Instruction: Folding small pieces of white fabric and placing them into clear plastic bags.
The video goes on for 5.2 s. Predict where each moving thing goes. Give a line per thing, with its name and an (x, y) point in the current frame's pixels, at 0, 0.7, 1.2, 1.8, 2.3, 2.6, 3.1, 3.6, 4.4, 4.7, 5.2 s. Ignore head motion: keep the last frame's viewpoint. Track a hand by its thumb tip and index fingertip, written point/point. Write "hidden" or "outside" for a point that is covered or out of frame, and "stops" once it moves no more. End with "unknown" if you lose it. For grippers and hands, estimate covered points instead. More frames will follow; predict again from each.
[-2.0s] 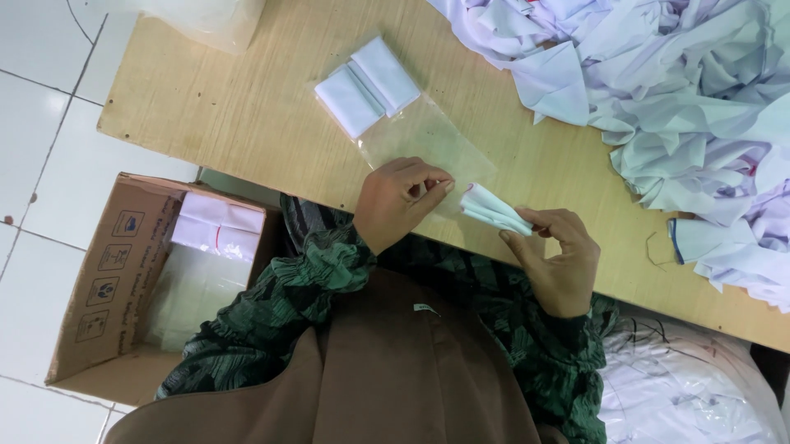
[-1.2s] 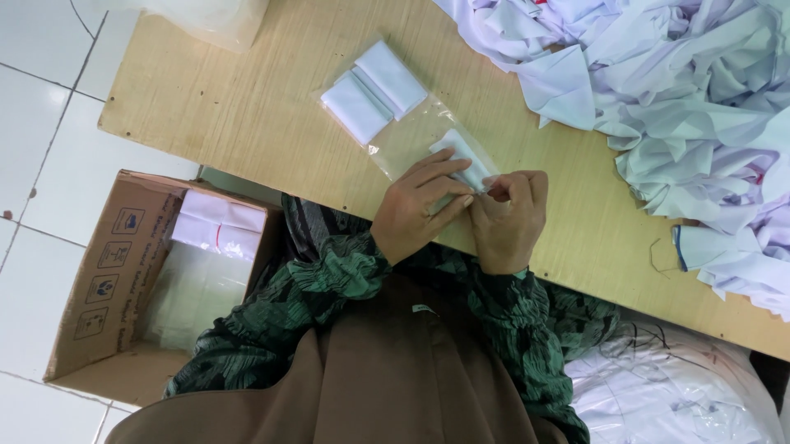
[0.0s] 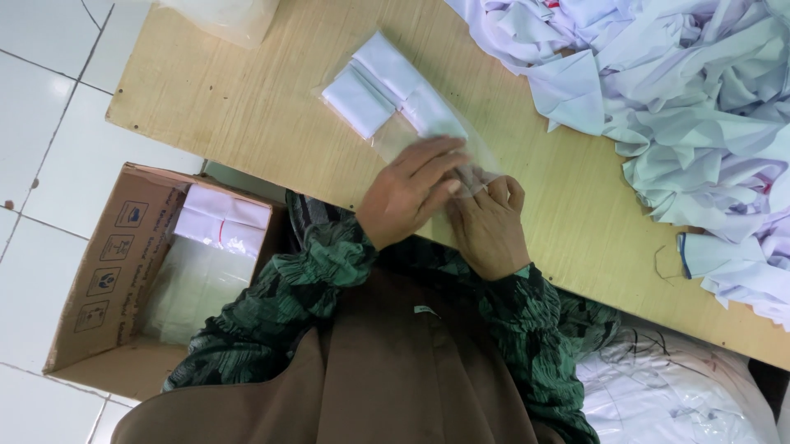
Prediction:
clear plastic bag with folded white fabric: (411, 120) (419, 128) (420, 127) (424, 124) (401, 96) (346, 53) (339, 46) stops
folded white fabric bundle: (434, 117) (442, 118) (444, 117) (450, 118) (415, 75) (355, 26) (347, 17) stops
white fabric piece: (567, 91) (567, 91) (567, 91) (567, 91) (567, 91) (567, 91) (506, 115) (484, 198) (527, 173) (409, 148) (415, 154)
left hand: (463, 179)/(470, 157) (457, 187)/(475, 147) (448, 174)/(465, 148) (440, 180)/(459, 146) (429, 163)/(442, 116) (394, 108)/(389, 58) (414, 125)/(412, 63) (469, 196)/(490, 184) (415, 139)/(422, 140) (304, 99)/(332, 80) (364, 104)/(374, 98)
right hand: (450, 201)/(449, 179) (530, 186)/(528, 158) (478, 177)/(478, 144) (446, 185)/(470, 130) (473, 187)/(498, 139) (519, 158)/(540, 127) (505, 197)/(496, 190) (600, 258)/(614, 255) (749, 231)/(755, 237) (727, 210)/(731, 216) (455, 168)/(476, 129)

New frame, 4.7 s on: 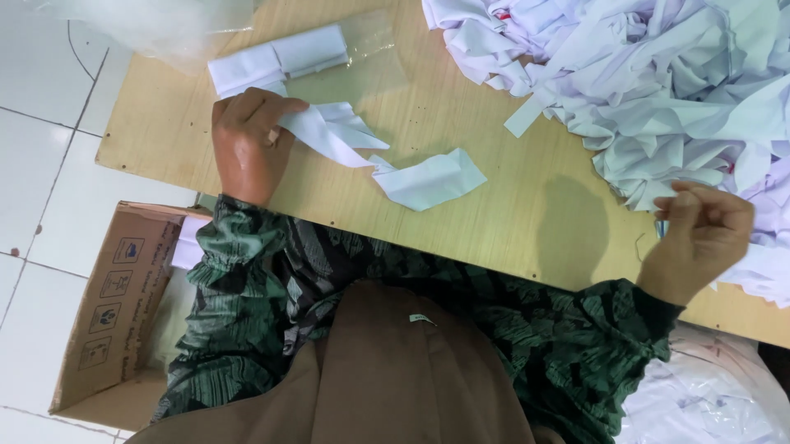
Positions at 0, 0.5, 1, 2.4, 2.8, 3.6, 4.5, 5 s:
white fabric piece: (380, 160) (383, 165) (475, 151) (460, 195) (454, 188) (477, 185) (456, 181) (451, 175)
left hand: (278, 124)/(301, 104) (332, 123)/(340, 117) (333, 147)/(322, 138) (422, 167)/(438, 143) (378, 152)/(376, 132) (390, 170)/(377, 170) (364, 173)/(366, 155) (438, 168)/(439, 139)
right hand: (690, 191)/(694, 197) (427, 175)/(444, 137) (640, 163)/(647, 168) (500, 198)/(506, 167) (508, 187)/(520, 159) (537, 179)/(551, 146) (519, 165)/(526, 163) (470, 135)/(480, 95)

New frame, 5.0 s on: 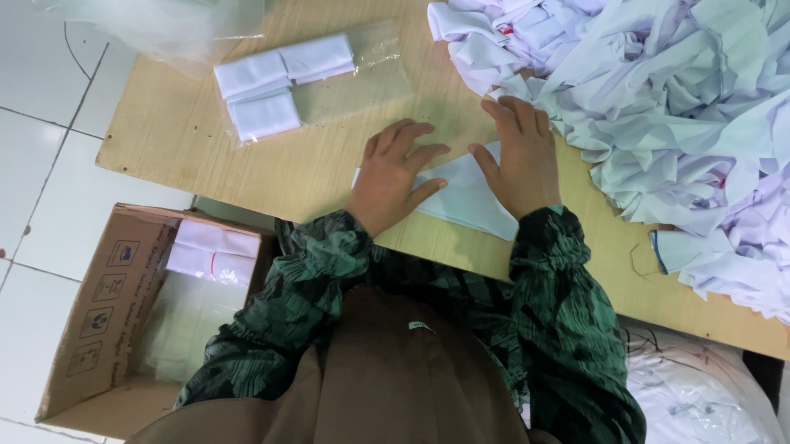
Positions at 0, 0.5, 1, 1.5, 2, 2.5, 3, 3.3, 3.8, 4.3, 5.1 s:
white fabric piece with red stitching: (481, 62) (479, 56) (620, 77) (602, 108) (452, 176) (465, 179) (481, 216) (478, 226) (484, 247) (485, 279) (509, 223)
left hand: (443, 177)/(445, 148) (448, 180)/(451, 160) (447, 180)/(450, 161) (450, 181)/(454, 160) (449, 180)/(453, 160) (442, 183)/(426, 166) (479, 218)/(497, 193) (480, 241)/(477, 221) (488, 270)/(490, 258) (472, 280)/(485, 277) (426, 220)/(431, 215)
right hand: (475, 144)/(486, 106) (474, 90)/(492, 50) (647, 104)/(681, 80) (609, 130)/(644, 96) (472, 186)/(466, 148) (499, 179)/(496, 177) (491, 205)/(483, 203) (493, 224)/(488, 219) (491, 253)/(492, 242) (508, 277)/(511, 264) (591, 244)/(608, 235)

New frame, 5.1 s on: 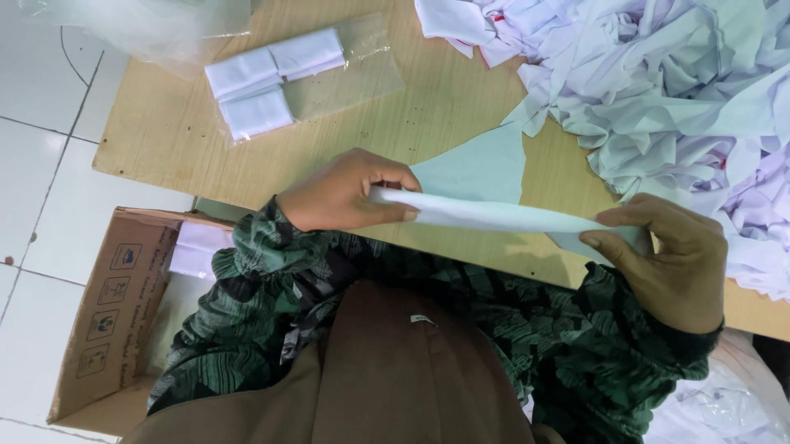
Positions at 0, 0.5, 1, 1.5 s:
white fabric piece: (469, 170) (469, 170) (469, 170) (449, 194)
white fabric piece with red stitching: (500, 216) (477, 147) (466, 150) (466, 152)
left hand: (415, 216)/(420, 211) (367, 117)/(387, 125) (351, 147)/(366, 147) (375, 174)/(370, 158)
right hand: (582, 234)/(599, 224) (606, 171)/(590, 170) (572, 199)/(559, 186) (497, 222)/(501, 214)

